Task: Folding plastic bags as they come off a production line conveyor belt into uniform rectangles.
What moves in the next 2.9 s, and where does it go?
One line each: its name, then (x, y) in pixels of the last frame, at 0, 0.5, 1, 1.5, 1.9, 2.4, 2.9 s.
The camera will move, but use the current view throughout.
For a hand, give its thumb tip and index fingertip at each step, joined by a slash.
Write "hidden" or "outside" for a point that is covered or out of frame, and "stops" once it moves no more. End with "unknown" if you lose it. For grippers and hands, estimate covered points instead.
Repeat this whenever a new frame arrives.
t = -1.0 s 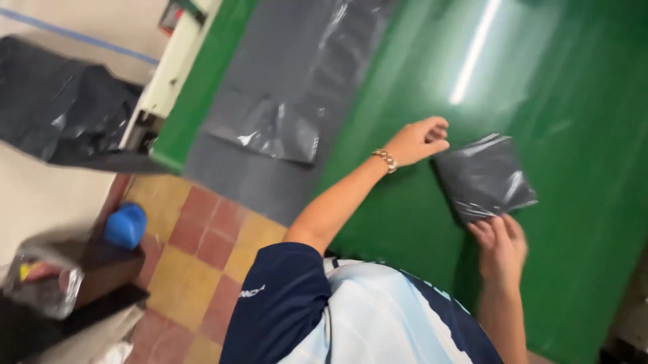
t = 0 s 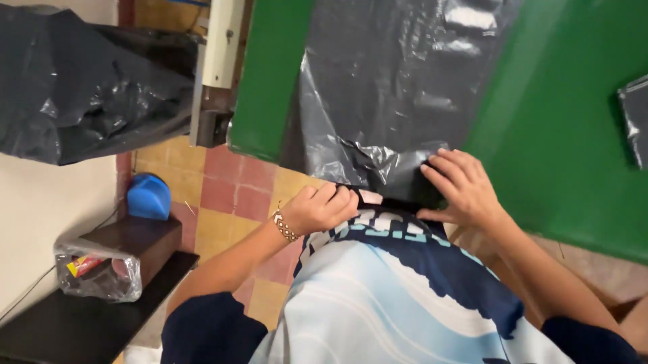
long black plastic bag: (390, 91) (415, 36) outside outside outside (458, 14) (513, 63)
left hand: (357, 204)/(354, 193) (324, 137)/(330, 134) outside outside outside outside/(431, 4) (527, 41)/(521, 28)
right hand: (412, 212)/(420, 170) (440, 163)/(439, 156) outside outside (423, 35)/outside (447, 68)/(439, 70) (501, 77)/(539, 68)

